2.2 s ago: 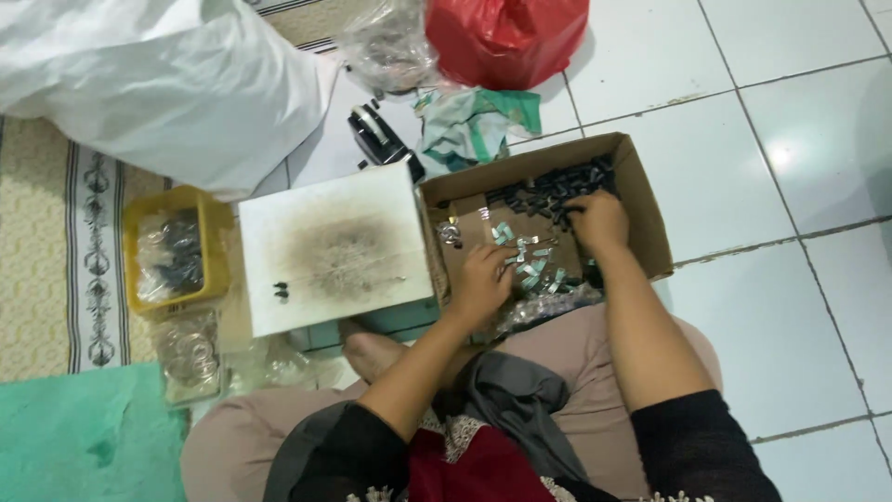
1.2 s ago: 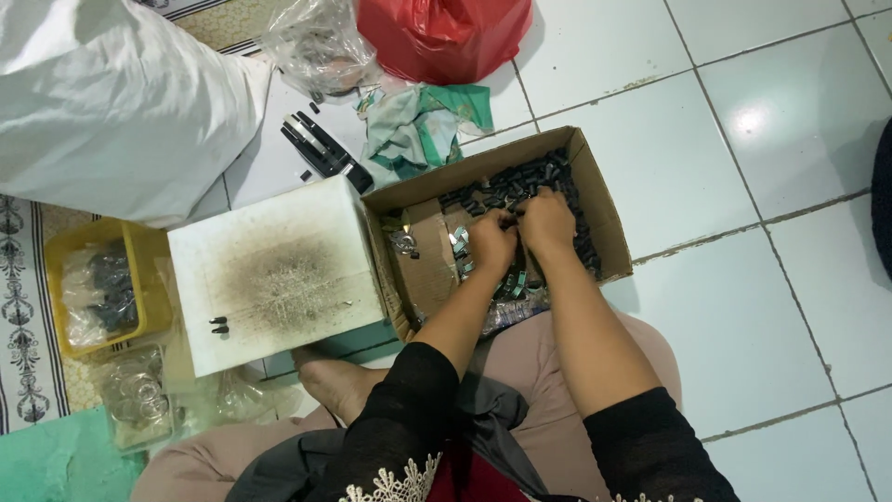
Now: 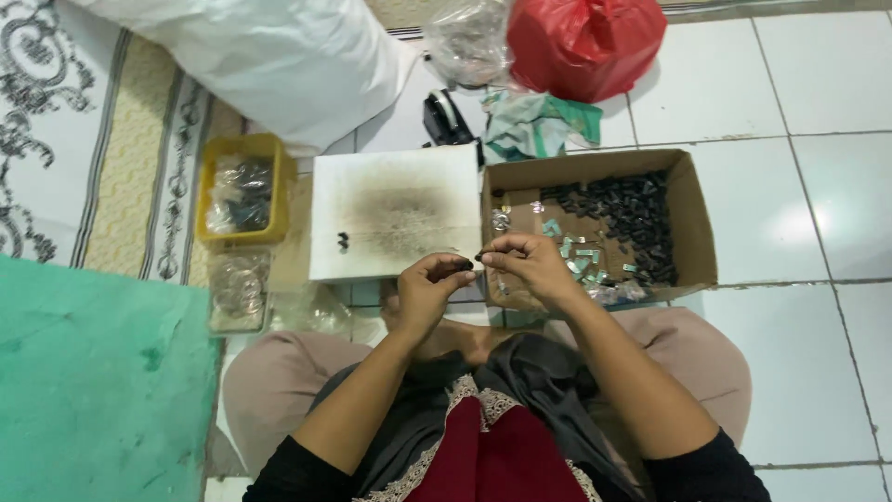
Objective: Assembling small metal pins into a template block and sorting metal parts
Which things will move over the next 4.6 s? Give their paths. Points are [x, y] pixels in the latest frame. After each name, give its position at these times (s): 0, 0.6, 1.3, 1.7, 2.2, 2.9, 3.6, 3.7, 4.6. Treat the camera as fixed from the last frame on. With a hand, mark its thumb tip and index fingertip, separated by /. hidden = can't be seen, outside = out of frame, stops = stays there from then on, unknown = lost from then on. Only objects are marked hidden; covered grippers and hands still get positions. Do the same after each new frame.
small black plastic part: [464, 264] [389, 270] [332, 222] [338, 220] [340, 223] stops
left hand: [475, 276]/[465, 260] [401, 275]/[391, 266] [337, 230]/[331, 221] [314, 220]/[316, 207] [322, 222]/[326, 210] [330, 224]/[320, 210] [555, 256]/[564, 241] [582, 251]/[590, 239] [595, 245]/[592, 236]
right hand: [481, 260]/[485, 255] [398, 265]/[401, 261] [339, 222]/[338, 213] [347, 221]/[346, 216] [355, 227]/[351, 220] [438, 232]/[432, 220] [631, 243]/[625, 236] [626, 244]/[621, 236] [609, 233]/[604, 229]

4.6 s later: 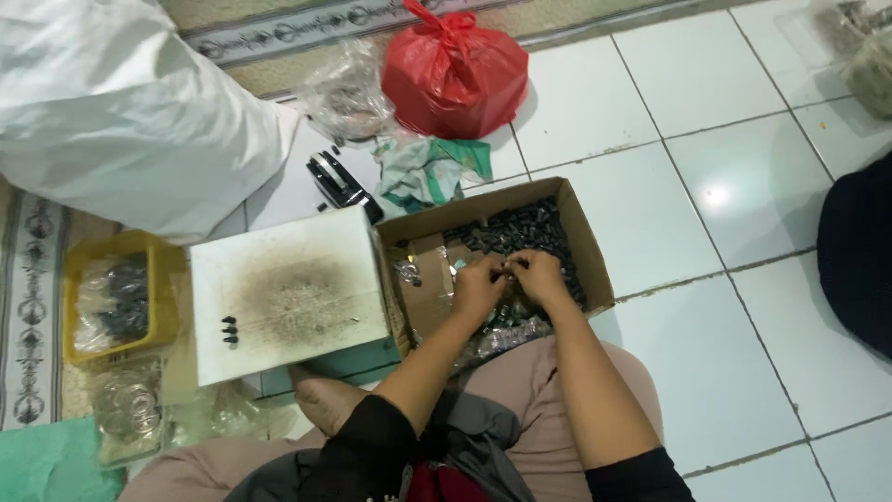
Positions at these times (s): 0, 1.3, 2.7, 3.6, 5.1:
small black plastic part: [505, 268] [260, 370] [209, 357] [226, 306] [229, 308]
left hand: [503, 277]/[499, 269] [277, 370]/[272, 357] [223, 358]/[219, 350] [183, 334]/[175, 310] [434, 314]/[433, 302]
right hand: [514, 263]/[510, 259] [258, 368]/[261, 361] [212, 360]/[216, 352] [235, 301]/[233, 294] [548, 260]/[547, 250]

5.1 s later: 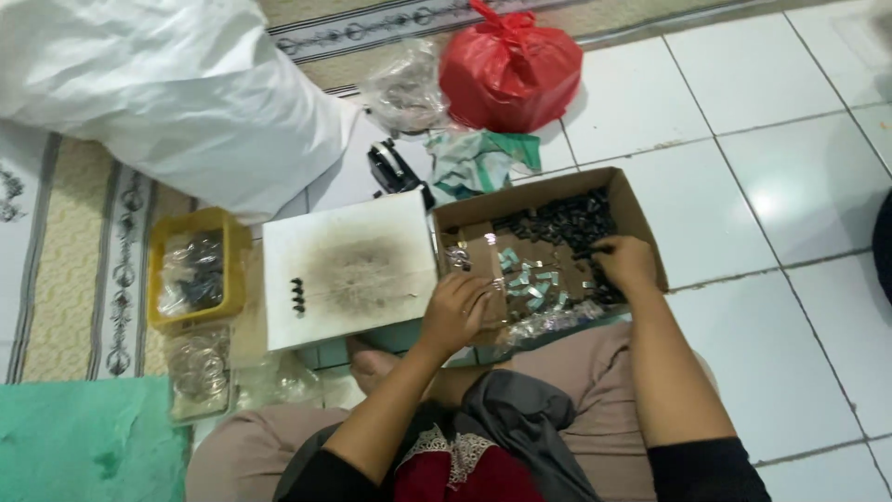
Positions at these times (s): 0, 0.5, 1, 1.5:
left hand: [492, 294]/[492, 283] [541, 254]/[546, 245] [531, 250]/[533, 238] [530, 251]/[528, 227]
right hand: [596, 254]/[596, 245] [574, 244]/[564, 236] [570, 241]/[567, 239] [539, 244]/[540, 241]

